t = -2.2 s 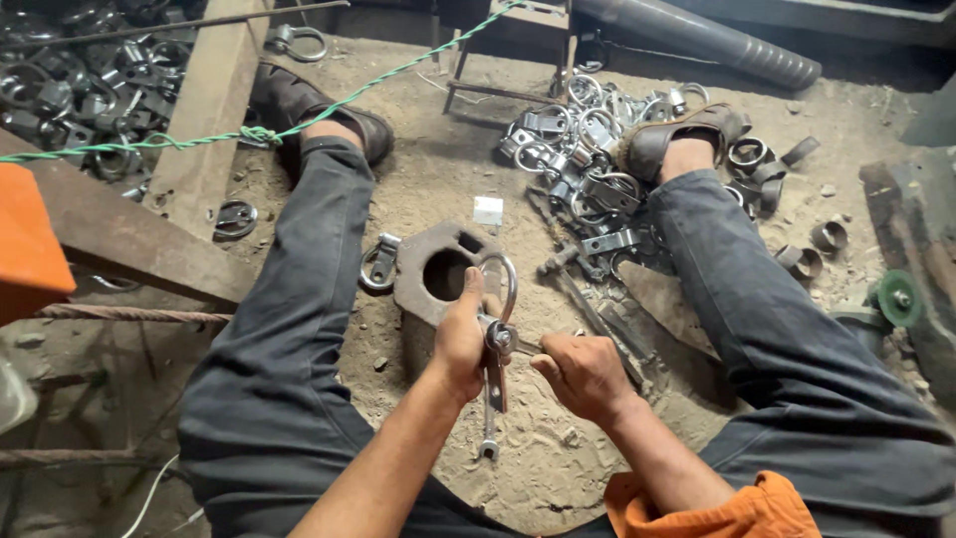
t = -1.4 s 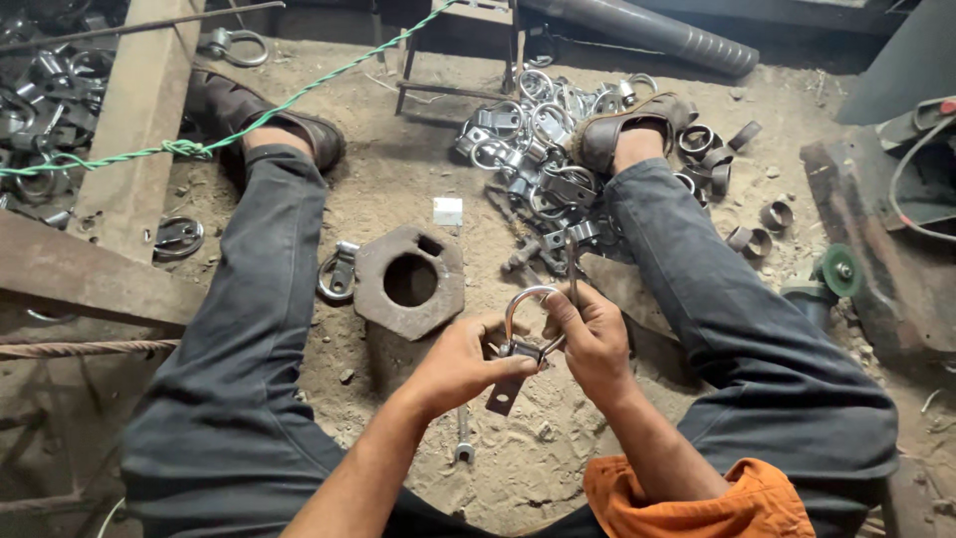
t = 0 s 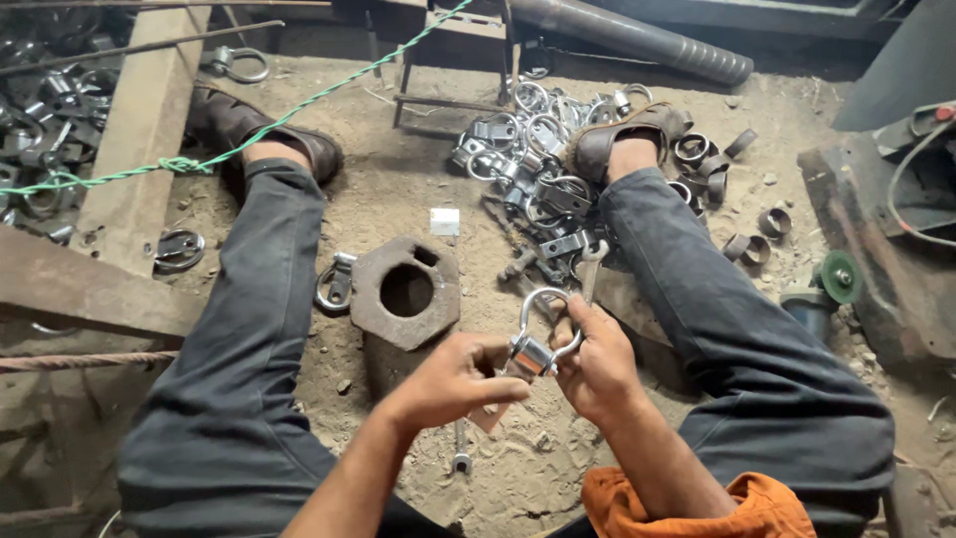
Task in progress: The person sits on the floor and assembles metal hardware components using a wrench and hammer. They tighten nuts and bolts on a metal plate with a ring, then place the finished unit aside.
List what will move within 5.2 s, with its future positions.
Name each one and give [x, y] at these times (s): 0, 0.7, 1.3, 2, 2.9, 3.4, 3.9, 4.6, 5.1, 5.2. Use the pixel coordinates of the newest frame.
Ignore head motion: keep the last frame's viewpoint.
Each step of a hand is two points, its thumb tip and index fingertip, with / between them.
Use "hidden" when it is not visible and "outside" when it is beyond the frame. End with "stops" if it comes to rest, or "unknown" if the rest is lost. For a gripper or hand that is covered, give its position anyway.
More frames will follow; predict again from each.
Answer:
steel ring shackle with bolted plate: [532, 350] [536, 370] [536, 350] [525, 340] [543, 329] [531, 373] [541, 334] [511, 351] [519, 349] [512, 339]
open-ended wrench: [592, 272] [513, 331] [574, 302] [586, 333] [634, 281] [636, 289] [638, 296] [578, 315] [542, 326] [536, 328]
left hand: [525, 390]/[523, 381] [514, 385]/[517, 365] [540, 374]/[530, 369] [520, 349]/[510, 376] [526, 356]/[499, 378] [532, 383]/[523, 381] [519, 352]/[518, 361] [508, 342]/[494, 364] [509, 350]/[512, 362] [500, 341]/[503, 362]
right hand: [581, 297]/[559, 308] [518, 354]/[515, 374] [559, 321]/[541, 327] [541, 339]/[544, 320] [590, 313]/[576, 325] [495, 372]/[492, 370] [577, 317]/[563, 321] [527, 356]/[527, 358] [527, 348]/[519, 366] [528, 347]/[522, 362]

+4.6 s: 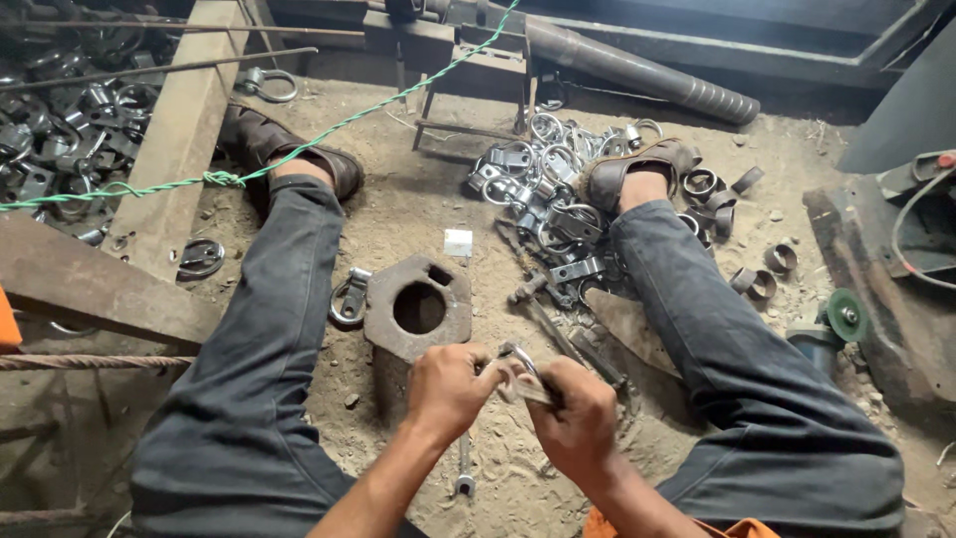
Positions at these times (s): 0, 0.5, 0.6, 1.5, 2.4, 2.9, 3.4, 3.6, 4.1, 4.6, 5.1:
steel ring shackle with bolted plate: [517, 369] [525, 368] [517, 358] [492, 319] [483, 317] [508, 331] [493, 322] [524, 339] [542, 358] [551, 356] [529, 356]
open-ended wrench: [583, 335] [547, 346] [541, 348] [859, 286] [575, 311] [758, 317] [547, 315] [629, 304] [571, 303] [602, 286] [564, 312]
left hand: [514, 360]/[499, 382] [515, 368]/[517, 380] [506, 359]/[509, 380] [462, 320]/[475, 354] [466, 318]/[480, 350] [467, 347]/[475, 347] [468, 337]/[472, 339] [491, 353]/[495, 354] [508, 372]/[524, 365] [518, 372]/[531, 365] [503, 363]/[501, 353]
right hand: [532, 374]/[532, 377] [532, 367]/[523, 384] [532, 366]/[526, 381] [657, 326]/[631, 336] [577, 330]/[567, 343] [651, 352]/[625, 353] [562, 352]/[557, 359] [606, 320]/[589, 318] [584, 320]/[560, 342] [595, 319]/[579, 340] [569, 338]/[566, 363]

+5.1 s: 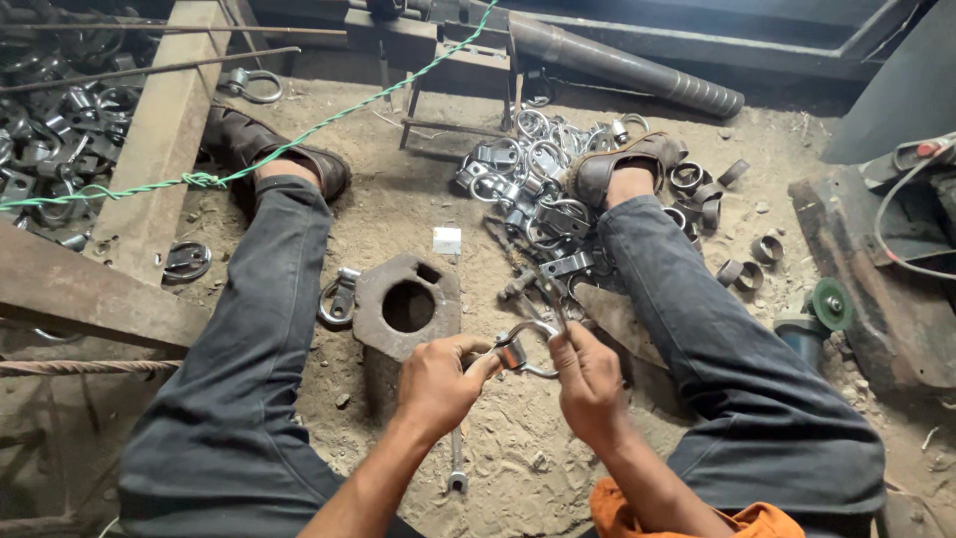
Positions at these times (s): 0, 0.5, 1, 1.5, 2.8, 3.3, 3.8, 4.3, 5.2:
steel ring shackle with bolted plate: [521, 351] [522, 338] [523, 346] [504, 354] [502, 339] [511, 369] [473, 339] [461, 338] [470, 376]
open-ended wrench: [556, 306] [582, 293] [592, 293] [558, 310] [538, 317] [530, 321] [523, 326] [498, 339] [512, 355]
left hand: [496, 358]/[494, 348] [476, 342]/[487, 328] [497, 374]/[518, 320] [529, 358]/[484, 319] [468, 344]/[491, 307] [496, 369]/[498, 354] [468, 327]/[462, 324] [446, 318]/[446, 321] [455, 309]/[485, 343]
right hand: [561, 332]/[559, 358] [576, 324]/[566, 346] [587, 327]/[564, 349] [568, 344]/[536, 373] [552, 353]/[528, 366] [516, 382]/[503, 396] [544, 350]/[513, 360] [522, 365]/[500, 367] [534, 360]/[538, 363]

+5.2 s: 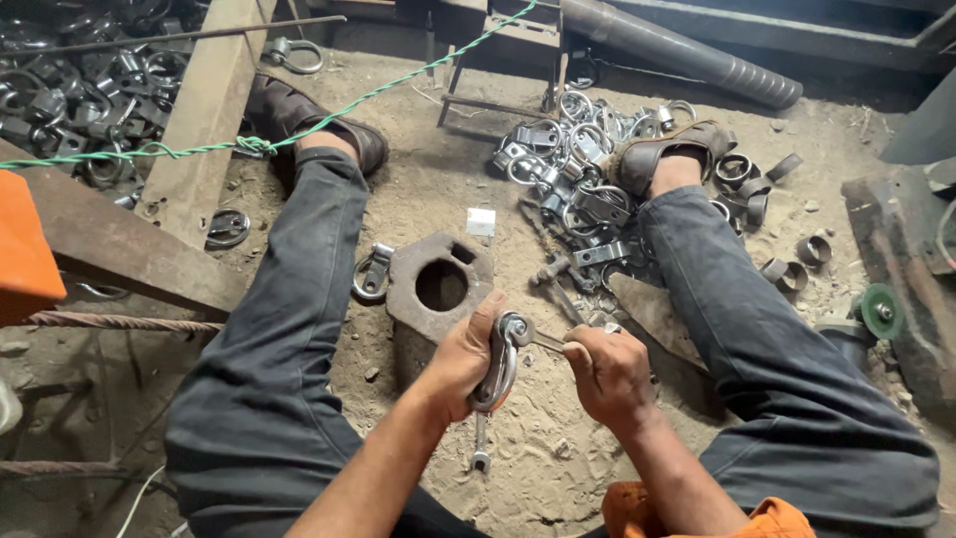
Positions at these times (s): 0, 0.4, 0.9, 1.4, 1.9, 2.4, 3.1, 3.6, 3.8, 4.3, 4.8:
steel ring shackle with bolted plate: [500, 359] [496, 341] [496, 335] [498, 347] [528, 351] [527, 346] [544, 350] [548, 340] [547, 331] [509, 312] [513, 314]
open-ended wrench: [544, 341] [566, 305] [803, 338] [575, 322] [564, 318] [566, 318] [586, 313] [605, 309] [600, 308] [596, 330] [592, 354]
left hand: [489, 292]/[516, 327] [470, 284]/[491, 320] [476, 288]/[495, 332] [477, 292]/[495, 320] [530, 346]/[530, 317] [536, 341]/[524, 311] [520, 344]/[541, 325] [551, 360]/[531, 332] [551, 353]/[555, 339] [515, 320]/[520, 307] [518, 324]/[520, 314]
right hand: [568, 346]/[569, 351] [588, 333]/[587, 330] [612, 369]/[598, 365] [565, 358]/[555, 360] [551, 352]/[542, 354] [552, 357]/[545, 354] [577, 345]/[561, 346] [589, 338]/[576, 337] [581, 335]/[566, 332] [732, 373]/[723, 364] [626, 367]/[620, 360]

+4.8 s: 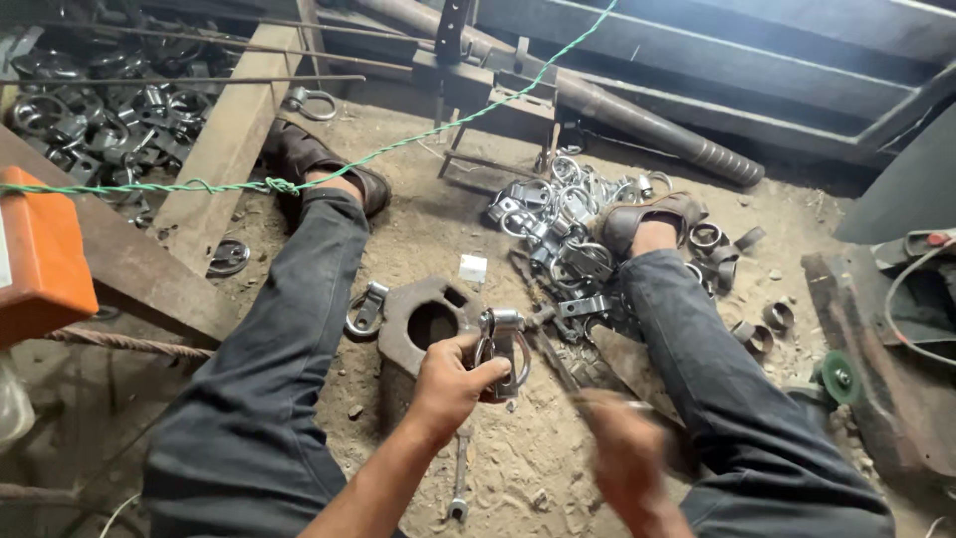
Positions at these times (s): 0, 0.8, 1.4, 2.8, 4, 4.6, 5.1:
steel ring shackle with bolted plate: [502, 350] [518, 346] [535, 359] [541, 386] [523, 385] [547, 447] [546, 486]
open-ended wrench: [575, 392] [570, 369] [584, 366] [658, 346] [565, 390] [587, 436] [723, 423]
left hand: [506, 360]/[509, 350] [513, 370]/[513, 357] [523, 370]/[536, 356] [521, 383]/[528, 383] [507, 379]/[513, 377] [518, 436]/[537, 427] [514, 453]/[531, 449]
right hand: [608, 406]/[602, 399] [590, 393]/[578, 382] [546, 416]/[559, 380] [645, 365]/[624, 381] [564, 408]/[547, 410] [585, 437]/[574, 444] [706, 431]/[693, 442]

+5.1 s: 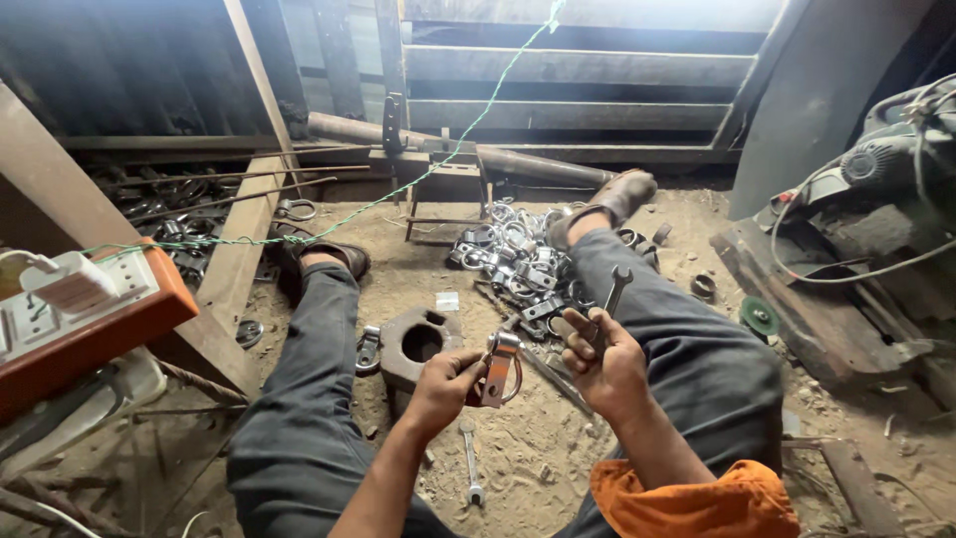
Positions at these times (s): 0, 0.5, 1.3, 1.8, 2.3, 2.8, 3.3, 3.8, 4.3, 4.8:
steel ring shackle with bolted plate: [500, 368] [444, 504] [272, 433] hidden hidden hidden hidden hidden hidden hidden
open-ended wrench: [611, 302] [586, 366] [601, 337] [611, 317] [551, 329] [530, 314] [529, 320] [526, 322] [516, 315] [503, 298]
steel ring shackle with bolted plate: [367, 350] [367, 350] [367, 350] [389, 330] [384, 317] [357, 346] [359, 340] [407, 341] [472, 343] [482, 365]
left hand: [480, 364]/[493, 364] [430, 508]/[425, 502] [382, 348]/[389, 348] [387, 338]/[387, 331] [385, 313]/[384, 321] [365, 343]/[365, 351] [365, 333]/[358, 333] [377, 322]/[361, 332] [451, 295]/[459, 312] [469, 340]/[475, 344]
right hand: [605, 314]/[596, 319] [579, 371]/[569, 373] [602, 358]/[583, 357] [606, 326]/[597, 331] [547, 340]/[538, 349] [527, 324]/[521, 334] [526, 333]/[518, 343] [524, 336]/[515, 346] [515, 332]/[505, 337] [490, 321]/[487, 323]

